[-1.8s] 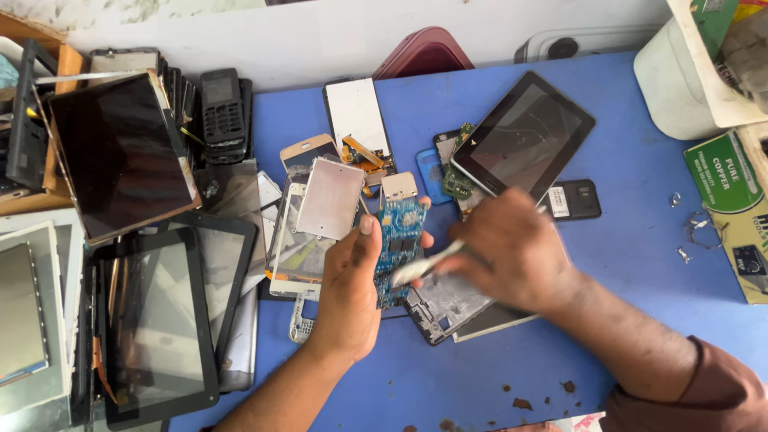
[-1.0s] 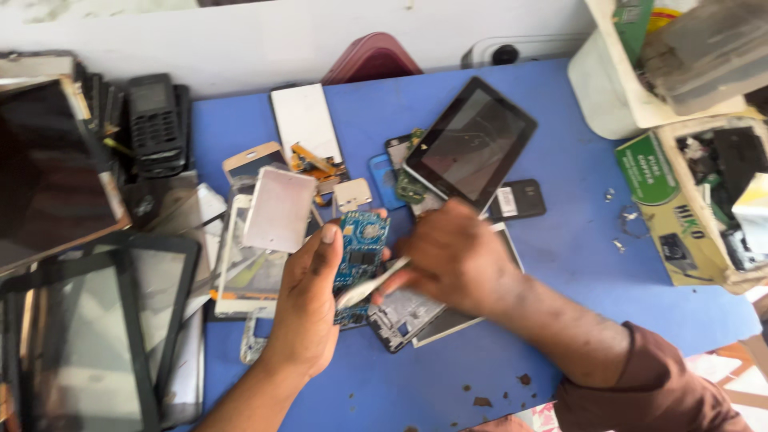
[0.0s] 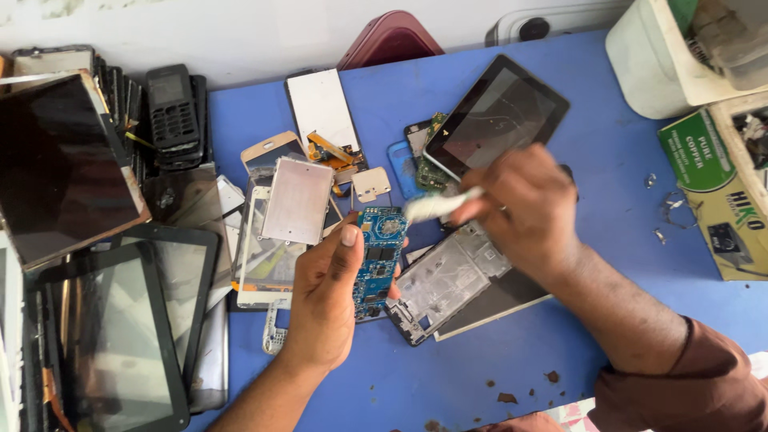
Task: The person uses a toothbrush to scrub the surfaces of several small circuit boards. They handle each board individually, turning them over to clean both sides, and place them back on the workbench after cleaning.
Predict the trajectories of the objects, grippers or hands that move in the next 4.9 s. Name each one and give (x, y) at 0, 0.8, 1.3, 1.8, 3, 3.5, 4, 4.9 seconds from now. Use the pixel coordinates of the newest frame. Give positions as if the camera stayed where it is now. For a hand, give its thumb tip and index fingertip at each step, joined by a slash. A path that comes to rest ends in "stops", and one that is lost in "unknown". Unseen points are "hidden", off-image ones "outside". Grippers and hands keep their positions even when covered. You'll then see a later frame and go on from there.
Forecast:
blue circuit board: (378, 260) (389, 254) (390, 265) (398, 265) hidden hidden (381, 195) (418, 202)
white and green toothbrush: (456, 202) (409, 265) (437, 229) (429, 263) hidden (448, 211) (422, 213) (442, 213)
left hand: (349, 229)/(397, 237) (361, 233)/(401, 258) (362, 235)/(408, 244) (369, 241)/(412, 234) unknown
right hand: (442, 215)/(464, 191) (421, 266)/(435, 232) (425, 246)/(446, 214) (437, 279)/(455, 235) (458, 250)/(462, 234) (455, 240)/(456, 219) (439, 238)/(451, 215) (435, 236)/(464, 223)

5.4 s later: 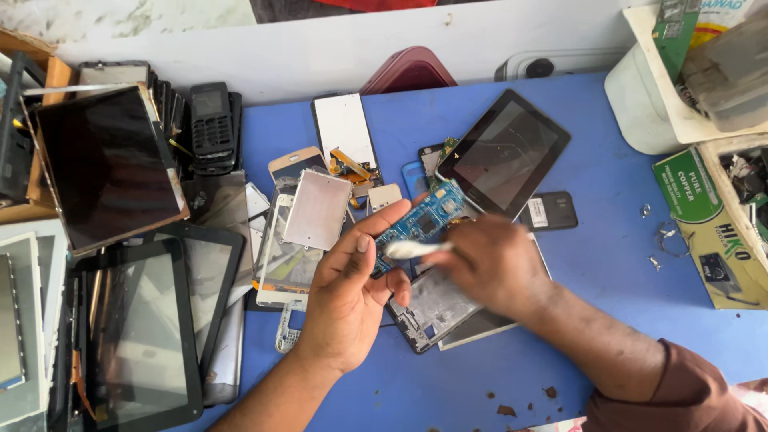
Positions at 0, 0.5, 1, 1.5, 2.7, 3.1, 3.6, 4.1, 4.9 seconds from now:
blue circuit board: (416, 228) (409, 219) (423, 220) (419, 231) (435, 228) (437, 226) (421, 230) (420, 222) (416, 224)
white and green toothbrush: (430, 248) (448, 230) (429, 246) (467, 220) (427, 262) (438, 249) (460, 228) (452, 230) (473, 209)
left hand: (364, 237)/(400, 208) (360, 241)/(398, 207) (364, 239)/(399, 203) (372, 251)/(403, 210) (377, 242)/(415, 211) (380, 239)/(412, 209) (374, 237)/(406, 208) (369, 232)/(403, 205) (364, 235)/(400, 206)
right hand: (431, 253)/(460, 248) (431, 249)/(461, 248) (436, 250)/(465, 246) (446, 248)/(473, 241) (441, 267)/(467, 251) (441, 255)/(475, 245) (440, 244)/(477, 239) (448, 234)/(483, 238) (449, 237)/(478, 237)

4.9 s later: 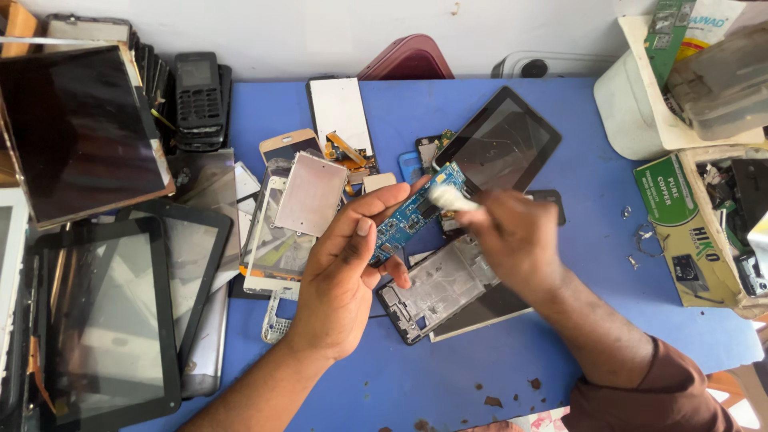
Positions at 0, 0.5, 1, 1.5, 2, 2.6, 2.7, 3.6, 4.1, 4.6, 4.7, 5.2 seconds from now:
blue circuit board: (415, 215) (423, 218) (408, 222) (409, 221) (416, 215) (423, 223) (418, 220) (436, 217) (409, 218) (404, 216) (413, 220) (407, 212)
white and green toothbrush: (464, 204) (422, 251) (460, 206) (424, 254) (433, 236) (416, 256) (431, 235) (443, 231) (448, 211) (450, 222) (430, 246) (466, 206)
left hand: (362, 224)/(398, 197) (369, 224)/(407, 196) (350, 232)/(406, 189) (352, 217)/(398, 188) (362, 220)/(399, 191) (365, 222)/(399, 193) (366, 223)/(399, 193) (386, 239)/(407, 196) (366, 226)/(387, 188) (382, 240)/(391, 201) (384, 240)/(392, 203) (375, 236)/(387, 200)
right hand: (440, 232)/(468, 233) (427, 252)/(457, 241) (437, 234)/(458, 231) (428, 255)/(449, 238) (443, 238)/(452, 217) (427, 246)/(455, 227) (431, 240)/(455, 222) (441, 235)/(469, 228) (441, 223)/(466, 220) (434, 237)/(462, 230) (430, 247)/(463, 234) (439, 232)/(469, 233)

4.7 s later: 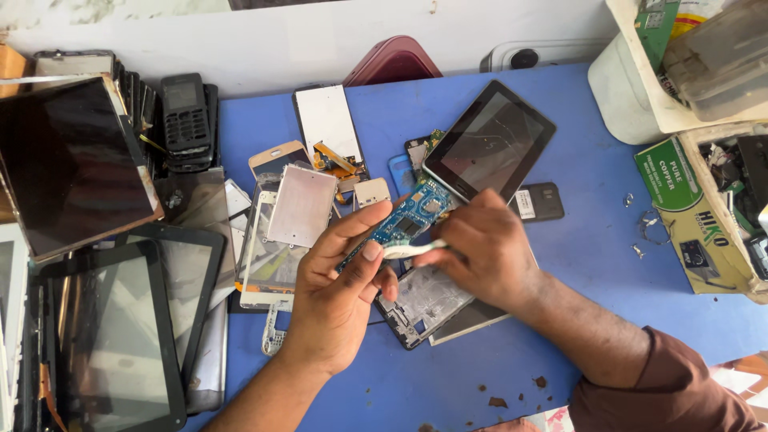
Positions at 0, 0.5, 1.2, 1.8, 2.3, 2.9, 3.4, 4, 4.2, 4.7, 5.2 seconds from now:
blue circuit board: (402, 224) (397, 217) (415, 221) (415, 226) (414, 226) (410, 234) (395, 232) (402, 238) (396, 258) (410, 251) (387, 238)
white and green toothbrush: (425, 248) (460, 205) (451, 224) (457, 222) (468, 202) (431, 242) (442, 213) (422, 245) (422, 246) (433, 233) (420, 239)
left hand: (374, 247)/(382, 209) (366, 243)/(377, 206) (380, 246)/(400, 211) (382, 252)/(402, 217) (390, 252)/(404, 211) (402, 255)/(401, 226) (391, 252)/(385, 208) (391, 255)/(391, 224) (376, 241)/(398, 225) (372, 239)/(400, 214) (353, 228)/(382, 208)
right hand: (425, 249)/(457, 234) (434, 233)/(464, 231) (435, 233)/(461, 224) (440, 236)/(465, 227) (444, 224)/(471, 220) (434, 248)/(465, 235) (429, 235)/(462, 230) (419, 268)/(442, 248) (420, 258)/(449, 244) (424, 248)/(454, 240) (416, 261)/(449, 251)

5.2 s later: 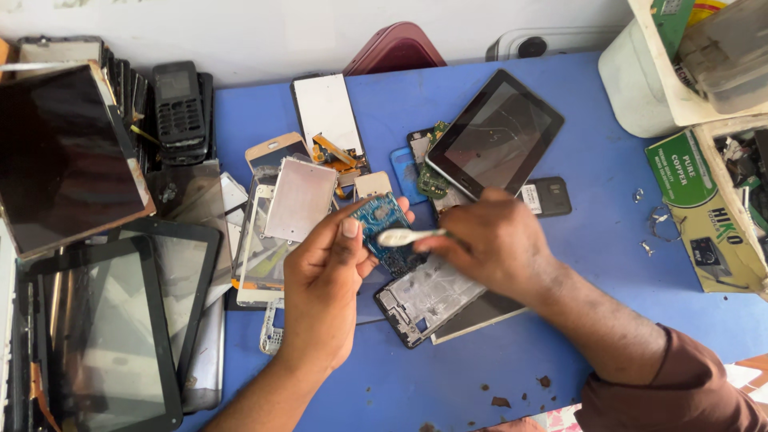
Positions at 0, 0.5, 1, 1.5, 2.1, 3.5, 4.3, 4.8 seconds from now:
blue circuit board: (389, 233) (398, 243) (397, 246) (377, 231) (375, 220) (372, 211) (357, 212) (368, 217)
white and green toothbrush: (422, 234) (427, 232) (410, 254) (427, 233) (435, 222) (453, 219) (442, 226) (444, 212)
left hand: (353, 222)/(384, 202) (368, 230)/(394, 210) (366, 226)/(393, 215) (338, 216)/(363, 199) (351, 217)/(369, 205) (329, 216)/(359, 183) (320, 213)/(343, 216) (333, 218)/(360, 216)
right hand: (418, 256)/(452, 247) (419, 253)/(448, 236) (414, 266)/(450, 253) (414, 258)/(446, 243) (428, 253)/(448, 223) (437, 241)/(470, 219) (431, 245)/(462, 218) (434, 234)/(468, 216)

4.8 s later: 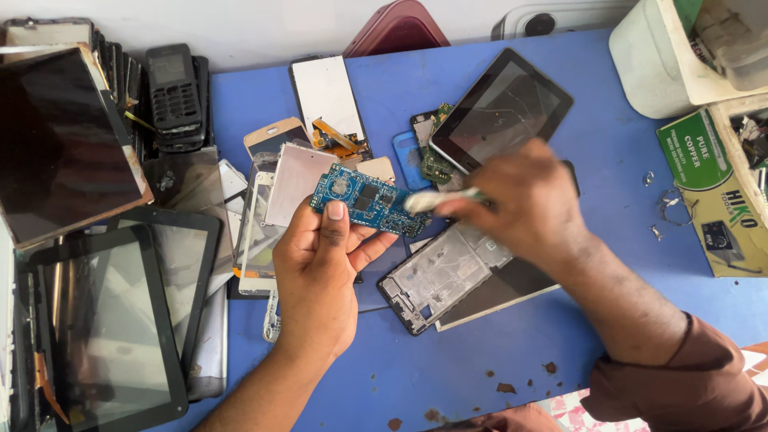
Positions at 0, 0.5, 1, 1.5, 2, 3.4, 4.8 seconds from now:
blue circuit board: (371, 202) (376, 200) (381, 212) (392, 227) (398, 233) (399, 241) (409, 247)
white and green toothbrush: (449, 197) (429, 219) (432, 220) (435, 217) (423, 248) (444, 211) (430, 250)
left hand: (335, 202)/(362, 200) (344, 207)/(370, 208) (358, 211)/(382, 208) (365, 213)/(388, 208) (375, 218)/(395, 217) (378, 221)/(390, 229) (368, 238)/(437, 205)
right hand: (438, 219)/(474, 201) (442, 219)/(459, 200) (432, 235)/(451, 206) (433, 240)/(449, 209) (434, 249)/(454, 216) (428, 242)/(460, 215) (437, 253)/(462, 219)

